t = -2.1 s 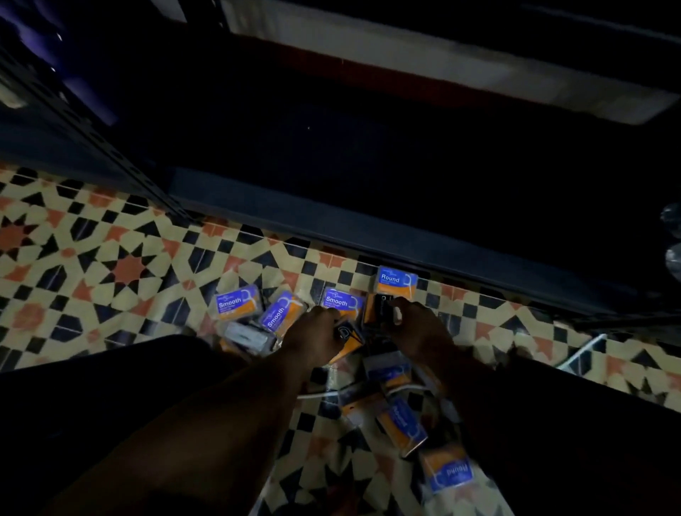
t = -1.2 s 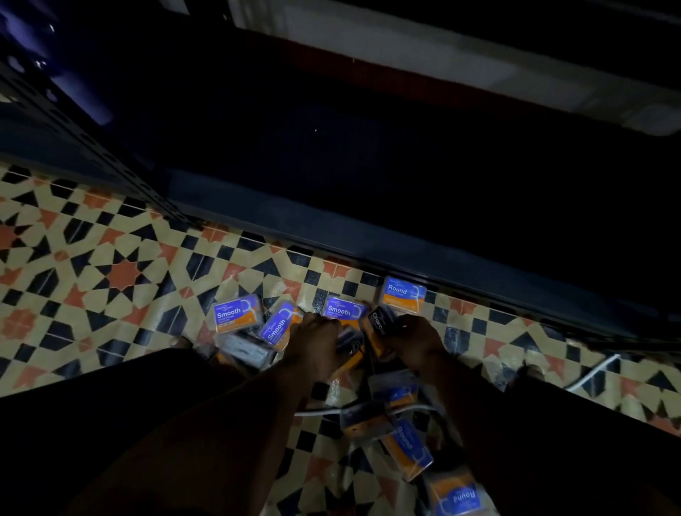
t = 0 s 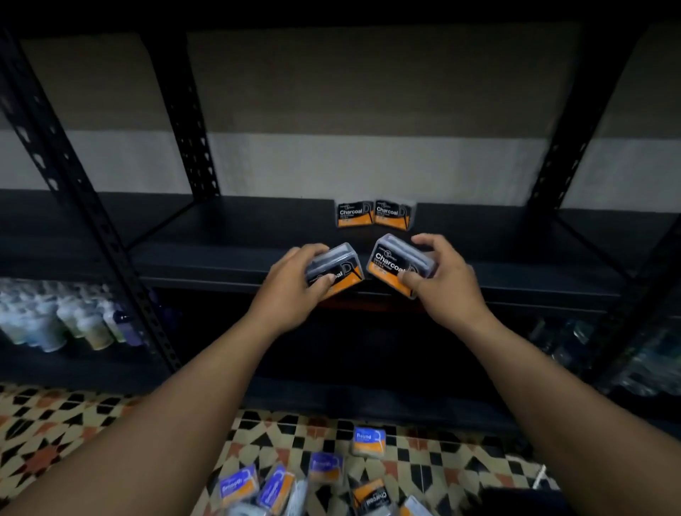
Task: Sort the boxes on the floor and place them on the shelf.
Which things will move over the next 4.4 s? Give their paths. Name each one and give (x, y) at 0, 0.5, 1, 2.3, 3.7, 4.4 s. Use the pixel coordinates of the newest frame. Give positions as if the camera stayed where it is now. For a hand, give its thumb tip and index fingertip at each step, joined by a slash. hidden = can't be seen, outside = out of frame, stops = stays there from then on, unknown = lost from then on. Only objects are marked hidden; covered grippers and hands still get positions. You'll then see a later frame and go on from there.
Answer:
black Charcoal box: (336, 270) (349, 239) (356, 223) stops
black Charcoal box: (400, 265) (396, 242) (393, 224) (396, 219) stops
black Charcoal box: (371, 497) (371, 497) (371, 497) (371, 497) (362, 495) (356, 494)
left hand: (331, 276)/(328, 251) (344, 246)/(343, 223) (344, 235)/(351, 207) (327, 443)/(321, 430) outside outside
right hand: (401, 275)/(410, 242) (400, 250)/(404, 228) (400, 239)/(403, 209) (382, 440)/(381, 422) (374, 495)/(365, 481) (353, 498)/(361, 479)

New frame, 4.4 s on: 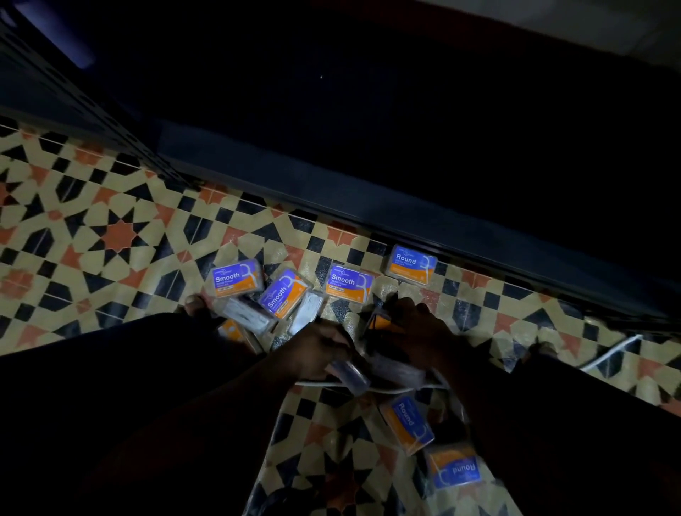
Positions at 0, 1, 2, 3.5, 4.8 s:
black Charcoal box: (349, 375) (319, 381) hidden hidden hidden
black Charcoal box: (382, 322) (455, 337) hidden hidden hidden
left hand: (350, 358)/(349, 354) (321, 335)/(340, 298) unknown
right hand: (378, 330)/(390, 306) (462, 364)/(476, 295) unknown

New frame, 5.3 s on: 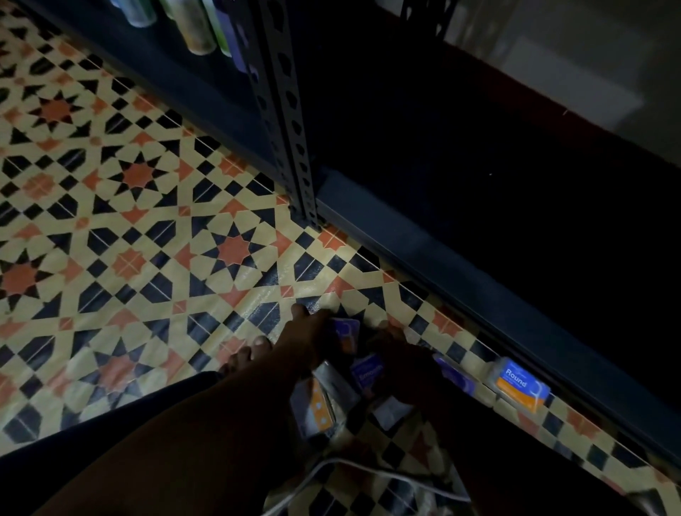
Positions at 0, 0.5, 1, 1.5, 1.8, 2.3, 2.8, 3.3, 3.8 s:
purple Smooth box: (343, 334) (336, 322) (351, 248) hidden hidden hidden outside outside outside
purple Smooth box: (382, 356) (388, 343) (442, 293) hidden hidden hidden hidden outside outside
left hand: (342, 321)/(320, 318) (351, 331)/(334, 315) (343, 267)/(331, 223) unknown

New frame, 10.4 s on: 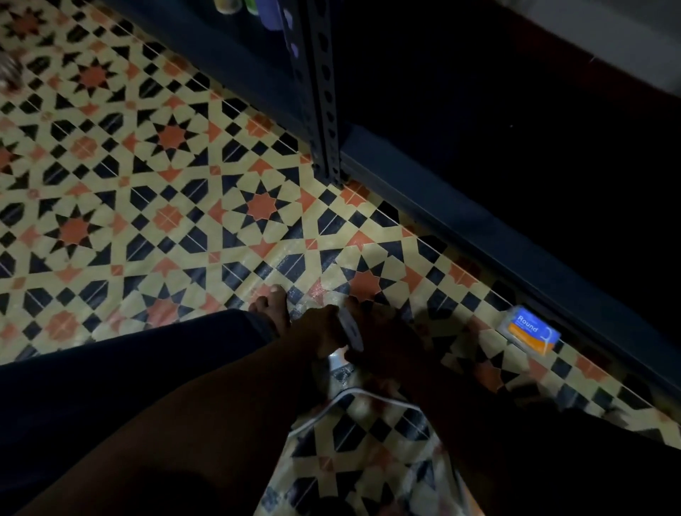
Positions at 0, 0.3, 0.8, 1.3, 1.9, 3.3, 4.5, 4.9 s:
purple Smooth box: (338, 360) (338, 360) (346, 349) (347, 327) (349, 323) hidden hidden hidden
purple Smooth box: (350, 330) (359, 326) (374, 319) (391, 325) (407, 325) hidden hidden hidden

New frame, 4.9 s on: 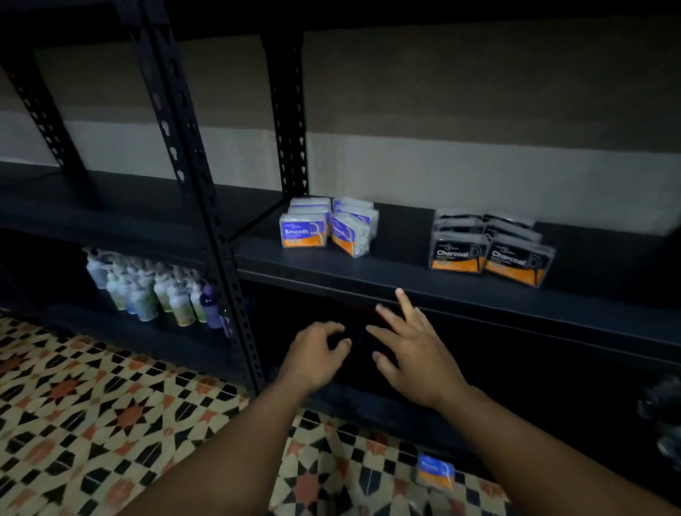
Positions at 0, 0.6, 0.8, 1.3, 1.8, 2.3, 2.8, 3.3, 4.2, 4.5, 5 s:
blue Round box: outside outside outside outside outside outside outside outside (469, 447) (500, 409) (609, 288)
blue Round box: hidden outside outside outside outside outside outside outside (542, 474) (595, 446) outside
left hand: (350, 339)/(342, 319) (424, 464)/(415, 439) (426, 484)/(415, 463) outside outside outside outside outside/(445, 513) (470, 462)/(470, 442) (506, 427)/(505, 400) (614, 303)/(624, 273)
right hand: (376, 355)/(368, 329) (459, 495)/(460, 476) outside/(486, 507) outside outside outside outside outside/(480, 511) (565, 494)/(565, 461) (638, 481)/(639, 428) outside

